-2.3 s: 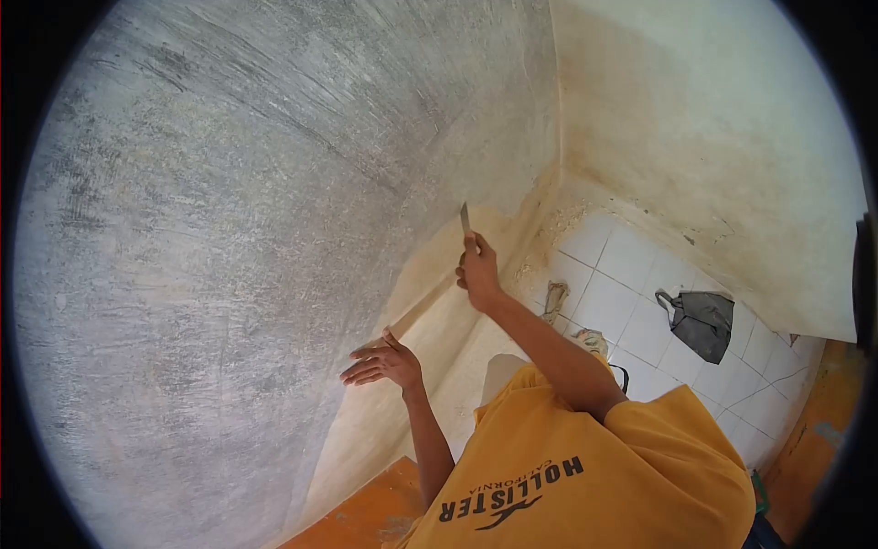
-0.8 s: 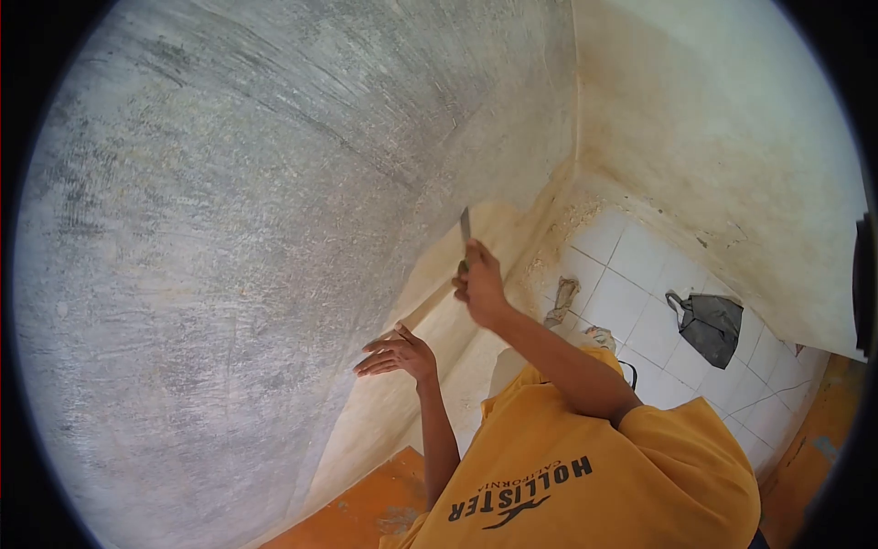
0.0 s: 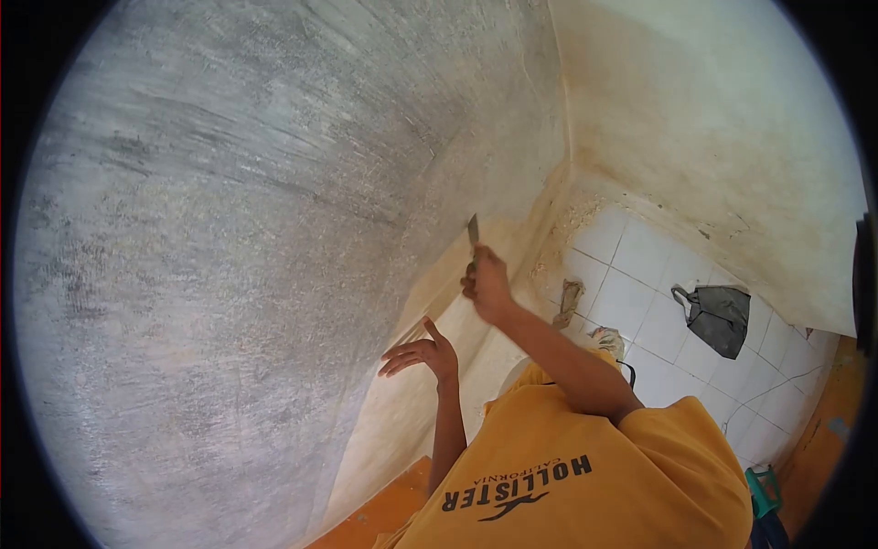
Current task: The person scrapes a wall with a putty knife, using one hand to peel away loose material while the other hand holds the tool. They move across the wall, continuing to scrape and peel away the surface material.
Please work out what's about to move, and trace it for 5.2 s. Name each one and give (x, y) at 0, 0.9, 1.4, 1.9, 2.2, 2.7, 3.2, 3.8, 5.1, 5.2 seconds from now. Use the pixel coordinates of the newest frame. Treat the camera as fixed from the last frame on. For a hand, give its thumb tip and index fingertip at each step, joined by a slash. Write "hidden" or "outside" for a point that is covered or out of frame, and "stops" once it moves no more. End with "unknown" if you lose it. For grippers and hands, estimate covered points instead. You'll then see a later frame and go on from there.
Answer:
putty knife with green and white handle: (475, 247) (499, 233) (504, 230) (492, 237) (446, 282) (414, 331) (408, 344) stops
right hand: (478, 243)/(471, 255) (500, 227)/(500, 238) (502, 227)/(500, 236) (493, 236)/(490, 246) (444, 291)/(440, 285) (415, 337)/(413, 344) (410, 348)/(406, 350) (406, 356)/(409, 363) (406, 352)/(408, 348) (404, 353)/(408, 357)

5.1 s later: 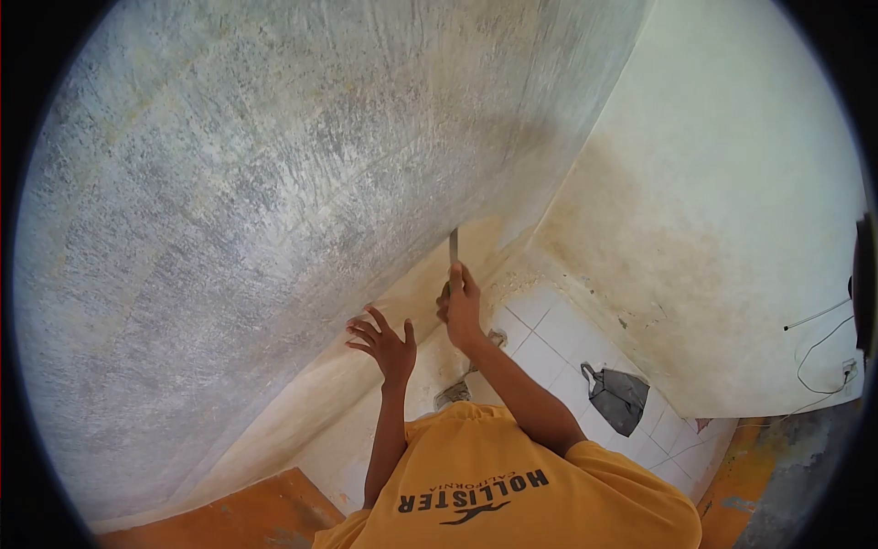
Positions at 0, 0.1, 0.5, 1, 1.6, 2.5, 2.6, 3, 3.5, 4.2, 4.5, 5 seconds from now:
putty knife with green and white handle: (454, 261) (461, 255) (477, 245) (461, 255) (472, 249) (478, 237) (467, 244) (475, 241) (473, 244) (467, 247) (471, 244) (509, 280)
right hand: (460, 260)/(449, 266) (462, 257)/(452, 270) (476, 248)/(465, 257) (467, 255)/(456, 265) (470, 251)/(459, 259) (483, 232)/(473, 243) (472, 244)/(462, 257) (480, 236)/(471, 247) (475, 243)/(467, 254) (474, 242)/(467, 253) (478, 240)/(470, 249) (510, 280)/(508, 285)

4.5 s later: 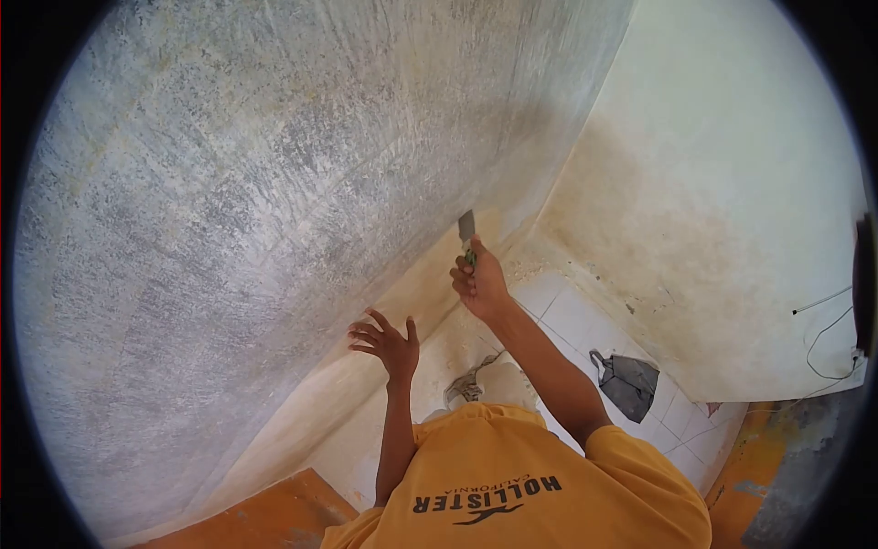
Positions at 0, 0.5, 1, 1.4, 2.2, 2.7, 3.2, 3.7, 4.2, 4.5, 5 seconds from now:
putty knife with green and white handle: (468, 242) (510, 275) (523, 245) (532, 221) (498, 216) (483, 225) (486, 220) (485, 224) (490, 215) (489, 219) (480, 229)
left hand: (410, 317)/(364, 310) (406, 324)/(367, 312) (451, 294)/(408, 287) (438, 298)/(395, 302) (429, 280)/(387, 281) stops
right hand: (475, 237)/(467, 247) (511, 275)/(509, 280) (531, 250)/(519, 242) (540, 224)/(525, 217) (508, 212)/(492, 206) (497, 227)/(482, 221) (501, 222)/(485, 217) (499, 228)/(484, 221) (500, 223)/(484, 216) (500, 226)/(483, 219) (490, 235)/(473, 229)

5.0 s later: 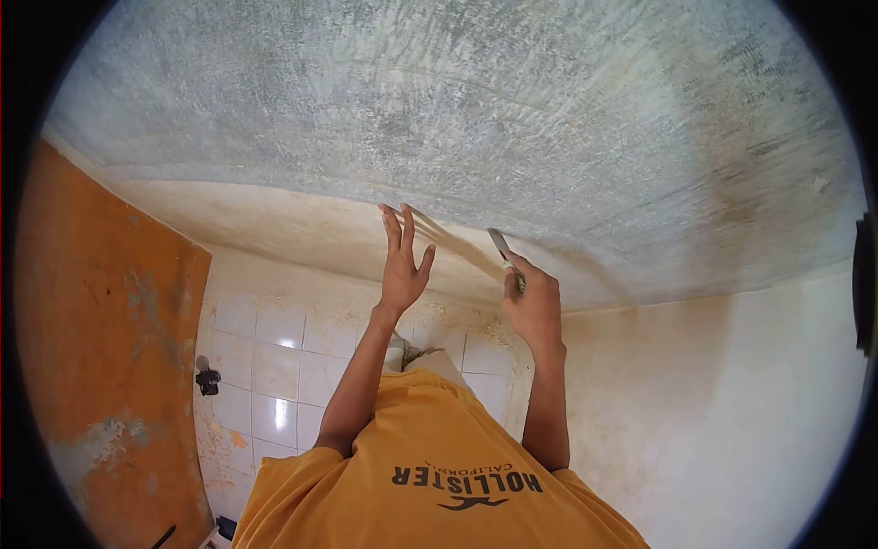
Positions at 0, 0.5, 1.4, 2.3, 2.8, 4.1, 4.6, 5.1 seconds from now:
putty knife with green and white handle: (508, 259) (494, 255) (488, 257) (493, 257) (447, 306) (540, 270) (527, 263) (526, 264)
left hand: (432, 245)/(403, 203) (433, 247)/(403, 204) (429, 248)/(403, 205) (424, 254)/(399, 215) (447, 307)/(455, 296) (555, 276)/(529, 258) (545, 276)/(521, 257) (538, 273)/(514, 253)
right hand: (508, 271)/(504, 253) (498, 271)/(498, 253) (495, 272)/(494, 254) (497, 271)/(499, 254) (455, 319)/(469, 275) (621, 290)/(614, 268) (592, 292)/(585, 272) (589, 291)/(583, 271)

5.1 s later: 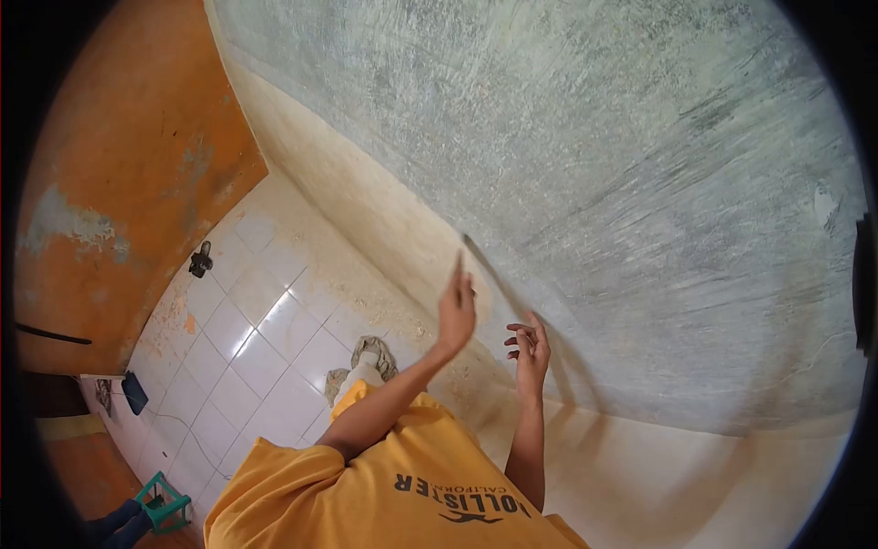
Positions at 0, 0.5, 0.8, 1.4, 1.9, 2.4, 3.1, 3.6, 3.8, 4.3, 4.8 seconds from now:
putty knife with green and white handle: (462, 261) (455, 252) (418, 218) (445, 241) (446, 243) (439, 238) (439, 236) (460, 258) stops
left hand: (467, 272)/(458, 248) (463, 270)/(453, 246) (431, 229)/(422, 211) (455, 255)/(446, 235) (454, 258)/(444, 237) (452, 252)/(441, 232) (451, 251)/(440, 231) (461, 270)/(451, 247) stops
right hand: (520, 330)/(527, 311) (523, 321)/(525, 303) (519, 316)/(521, 298) (507, 305)/(507, 289) (511, 311)/(513, 295) (512, 316)/(513, 299) stops

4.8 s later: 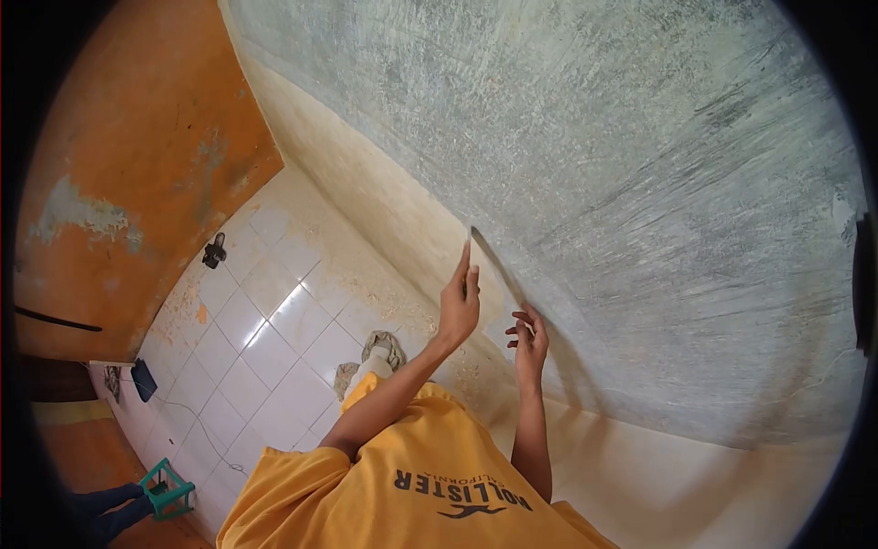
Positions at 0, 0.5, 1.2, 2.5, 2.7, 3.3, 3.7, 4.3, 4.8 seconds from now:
putty knife with green and white handle: (469, 250) (461, 242) (432, 214) (452, 238) (445, 230) (421, 312) (410, 370) (434, 319) (400, 353)
left hand: (475, 269)/(467, 243) (467, 259)/(456, 235) (446, 233)/(434, 212) (461, 253)/(451, 229) (454, 242)/(443, 223) (418, 303)/(414, 287) (405, 360)/(394, 335) (324, 284)/(336, 274) (357, 259)/(371, 248)
right hand: (520, 323)/(523, 305) (519, 312)/(520, 297) (514, 313)/(516, 296) (519, 318)/(523, 301) (524, 326)/(527, 309) (496, 334)/(492, 320) (421, 371)/(415, 365) (435, 321)/(425, 316) (396, 361)/(402, 349)

